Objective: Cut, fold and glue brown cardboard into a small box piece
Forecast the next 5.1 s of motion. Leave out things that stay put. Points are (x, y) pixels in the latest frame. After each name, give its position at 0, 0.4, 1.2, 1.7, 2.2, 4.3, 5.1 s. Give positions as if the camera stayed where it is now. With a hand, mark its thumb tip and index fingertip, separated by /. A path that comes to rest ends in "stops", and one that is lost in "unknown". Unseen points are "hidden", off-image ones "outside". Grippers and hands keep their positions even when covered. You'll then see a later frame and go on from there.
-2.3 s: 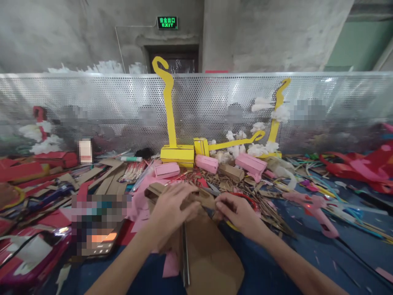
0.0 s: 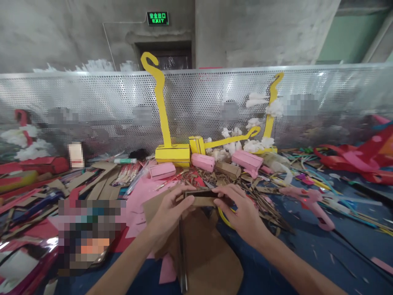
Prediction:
narrow brown cardboard strip: (202, 202) (202, 202) (202, 200) (225, 192) (216, 204) (212, 222) (210, 225)
open brown cardboard box: (200, 197) (201, 196) (202, 201) (196, 203) (201, 229) (204, 219) (205, 217)
left hand: (194, 196)/(196, 190) (194, 201)/(195, 190) (199, 204)/(191, 186) (195, 197)/(188, 181) (196, 204)/(189, 182) (202, 206)/(201, 192) (206, 207)/(199, 188)
right hand: (218, 199)/(213, 194) (216, 205)/(210, 199) (217, 204)/(213, 204) (219, 203)/(218, 204) (204, 218)/(203, 196) (211, 210)/(221, 230) (210, 212)/(224, 233)

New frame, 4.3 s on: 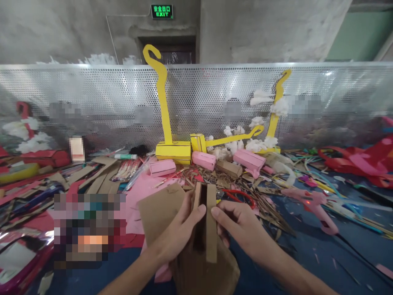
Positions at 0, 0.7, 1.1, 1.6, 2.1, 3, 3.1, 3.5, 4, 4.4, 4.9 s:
narrow brown cardboard strip: (211, 223) (209, 225) (211, 223) (210, 231) (213, 235) (211, 201) (211, 201) (209, 200) (212, 200) (212, 202) (211, 199)
open brown cardboard box: (203, 220) (203, 218) (204, 216) (206, 219) (207, 221) (210, 205) (210, 205) (208, 205) (209, 200) stops
left hand: (201, 206)/(201, 191) (205, 207)/(199, 187) (210, 214)/(196, 188) (210, 220)/(201, 194) (214, 226)/(206, 197) (203, 210)/(208, 198) (201, 209)/(206, 198) (190, 206)/(200, 197) (191, 201)/(196, 194) (195, 206)/(199, 194) (188, 196)/(193, 184)
right hand: (211, 210)/(221, 231) (209, 213)/(223, 234) (211, 208)/(220, 230) (221, 203)/(218, 192) (223, 202)/(212, 189) (235, 187)/(227, 180) (235, 188)/(227, 180) unknown

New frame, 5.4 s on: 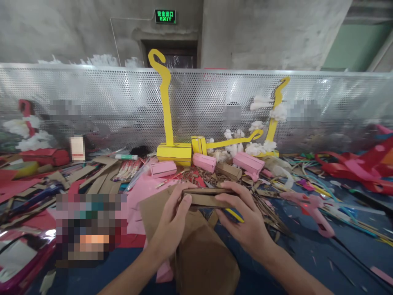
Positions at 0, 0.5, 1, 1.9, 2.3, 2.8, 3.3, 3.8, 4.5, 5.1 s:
narrow brown cardboard strip: (208, 201) (208, 199) (208, 201) (208, 197) (209, 199) (206, 201) (205, 199) (195, 209) (203, 235) (195, 218)
open brown cardboard box: (207, 197) (206, 197) (206, 197) (207, 197) (209, 195) (206, 196) (204, 196) (191, 213) (198, 231) (188, 219)
left hand: (188, 194)/(194, 187) (197, 201)/(198, 187) (198, 204)/(199, 190) (183, 192)/(191, 186) (184, 196)/(193, 189) (180, 195)/(191, 189) (184, 193)/(187, 184) (187, 189)/(185, 183) (207, 209)/(204, 194) (193, 191)/(191, 191)
right hand: (223, 207)/(219, 200) (226, 199)/(224, 202) (226, 198)/(224, 208) (226, 201)/(224, 191) (232, 194)/(225, 180) (234, 195)/(223, 183) (230, 196)/(221, 187) (202, 243)/(199, 203) (211, 220)/(204, 194) (207, 239)/(197, 225)

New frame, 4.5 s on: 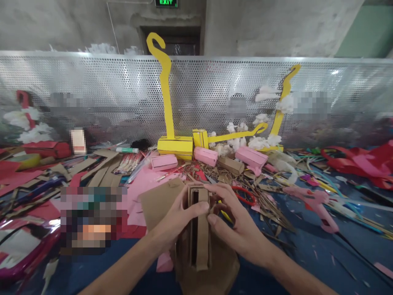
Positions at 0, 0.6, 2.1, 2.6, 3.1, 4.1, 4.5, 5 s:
narrow brown cardboard strip: (203, 229) (195, 212) (215, 203) stops
open brown cardboard box: (198, 225) (188, 213) (194, 208) (188, 207) (186, 210) stops
pink hot glue gun: (312, 198) (312, 198) (312, 198) (290, 171) (273, 178) (240, 193) stops
left hand: (207, 203)/(205, 188) (193, 185)/(192, 184) (203, 192)/(197, 184) (197, 186)/(195, 187) (194, 189)/(195, 184) (196, 193)/(198, 185) stops
right hand: (212, 214)/(205, 189) (207, 233)/(197, 219) (322, 213)/(330, 217) (293, 178)/(296, 197) unknown

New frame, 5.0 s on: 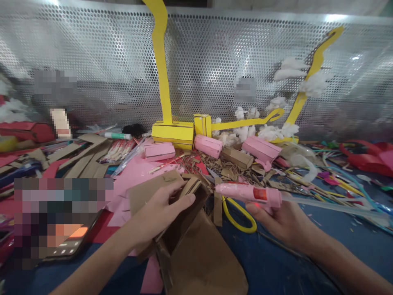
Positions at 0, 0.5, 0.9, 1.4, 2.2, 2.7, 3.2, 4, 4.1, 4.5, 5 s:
pink hot glue gun: (252, 195) (253, 195) (252, 194) (251, 195) (250, 196) (249, 197) (248, 200) (245, 204) (245, 205) (243, 210) (241, 211)
left hand: (195, 193)/(199, 184) (195, 193)/(199, 186) (196, 191)/(199, 183) (195, 190)/(198, 184) (191, 185)/(188, 174) (191, 186)/(186, 174) (189, 184)/(185, 174) stops
right hand: (246, 205)/(233, 194) (247, 207)/(241, 204) (247, 204)/(244, 207) (245, 206)/(242, 205) (246, 205)/(237, 203) (244, 206)/(242, 209) (243, 208)/(238, 210) (240, 211)/(226, 204) (240, 212)/(226, 204) (238, 218)/(236, 223) (237, 221)/(232, 227)

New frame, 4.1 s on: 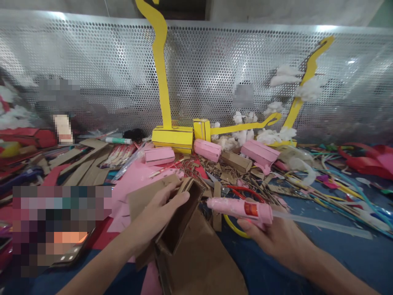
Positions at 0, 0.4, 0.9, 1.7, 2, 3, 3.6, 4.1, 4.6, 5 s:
open brown cardboard box: (180, 216) (180, 215) (179, 214) (180, 213) (179, 212) (180, 210) stops
pink hot glue gun: (243, 210) (242, 215) (240, 216) (236, 227) (236, 226) (237, 220) (235, 228) (235, 223) (235, 238) (234, 242)
right hand: (238, 217)/(224, 209) (236, 223)/(234, 228) (235, 226)/(230, 232) (232, 235)/(229, 243) unknown

